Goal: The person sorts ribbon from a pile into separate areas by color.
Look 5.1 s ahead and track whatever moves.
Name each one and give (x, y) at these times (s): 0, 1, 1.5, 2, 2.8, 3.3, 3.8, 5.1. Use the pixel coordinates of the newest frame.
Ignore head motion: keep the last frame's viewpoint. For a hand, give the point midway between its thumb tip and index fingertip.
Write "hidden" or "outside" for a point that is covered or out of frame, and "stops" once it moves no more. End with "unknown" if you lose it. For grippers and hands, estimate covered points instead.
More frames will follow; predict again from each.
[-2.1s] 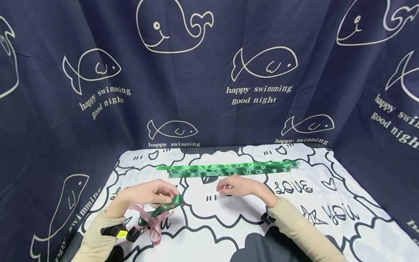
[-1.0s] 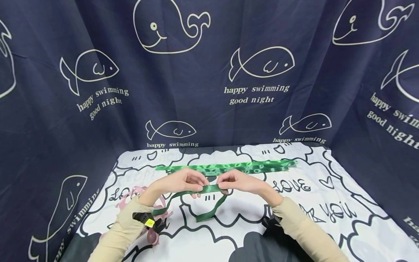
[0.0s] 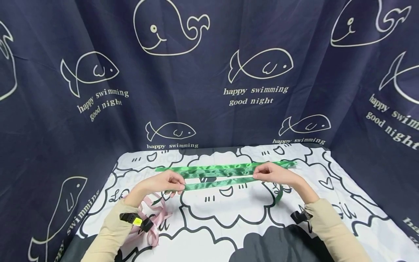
dark green satin ribbon: (221, 183) (225, 182) (226, 181) (227, 181) (228, 179) stops
left hand: (187, 191) (178, 186) (173, 185) (171, 184) (169, 182) (168, 181) (165, 179) (163, 189)
right hand: (260, 179) (281, 178) (289, 178) (293, 175) (294, 174) (295, 173) (299, 168) (275, 175)

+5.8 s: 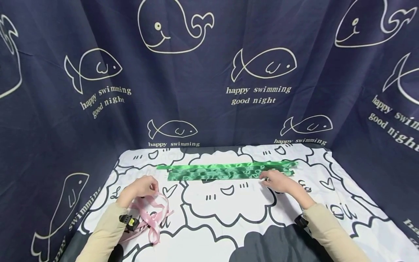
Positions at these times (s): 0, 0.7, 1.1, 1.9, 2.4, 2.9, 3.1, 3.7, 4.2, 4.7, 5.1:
short pink satin ribbon: (155, 202) (180, 199) (195, 198) (198, 211) (201, 212) (213, 189) (210, 191) (218, 189) (223, 188) (226, 192) (227, 193)
left hand: (159, 195) (180, 192) (197, 192) (202, 202) (202, 205) (214, 189) (213, 189) (212, 190) (195, 195) (190, 198) (184, 197)
right hand: (264, 181) (250, 185) (242, 189) (226, 196) (223, 201) (225, 195) (227, 192) (234, 194) (259, 188) (271, 189) (277, 190)

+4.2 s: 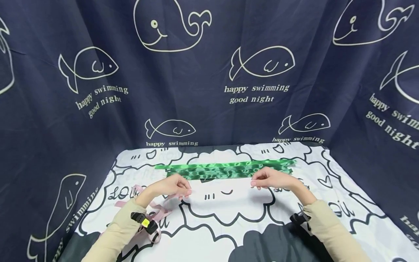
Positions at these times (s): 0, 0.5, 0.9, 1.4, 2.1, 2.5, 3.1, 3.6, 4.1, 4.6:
left hand: (194, 194) (189, 198) (183, 197) (177, 196) (177, 195) (178, 195) (176, 195) (174, 191) (174, 189) (167, 197)
right hand: (258, 188) (269, 188) (276, 189) (282, 189) (288, 188) (290, 188) (291, 187) (291, 182) (281, 177) (271, 184)

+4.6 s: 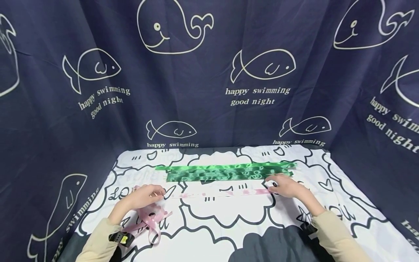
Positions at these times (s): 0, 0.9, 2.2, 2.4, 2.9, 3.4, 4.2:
long pink satin ribbon: (153, 221) (156, 218) (169, 232) (172, 232) (178, 227) (177, 229) (186, 221)
left hand: (167, 197) (161, 213) (186, 226) (196, 225) (212, 222) (212, 224) (185, 226)
right hand: (272, 186) (256, 193) (230, 204) (223, 207) (217, 220) (225, 223) (253, 213)

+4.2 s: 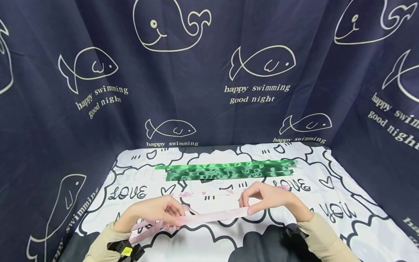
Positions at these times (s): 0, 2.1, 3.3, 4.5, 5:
long pink satin ribbon: (185, 221) (226, 198) stops
left hand: (184, 226) (136, 207) (129, 203) (123, 205) (124, 204)
right hand: (253, 213) (330, 193) unknown

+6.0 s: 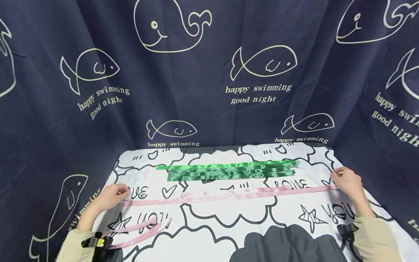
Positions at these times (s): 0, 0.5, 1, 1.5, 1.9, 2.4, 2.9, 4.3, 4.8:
pink satin ribbon: (136, 240) (136, 240) (136, 240) (136, 240) (134, 242) (135, 242) (165, 243) (201, 221) (215, 215)
left hand: (132, 195) (138, 200) (145, 209) (153, 229) (155, 237) (162, 235) (197, 228) (192, 230) (180, 227)
right hand: (341, 174) (321, 177) (303, 181) (277, 187) (258, 192) (240, 203) (220, 208) (251, 203) (267, 202)

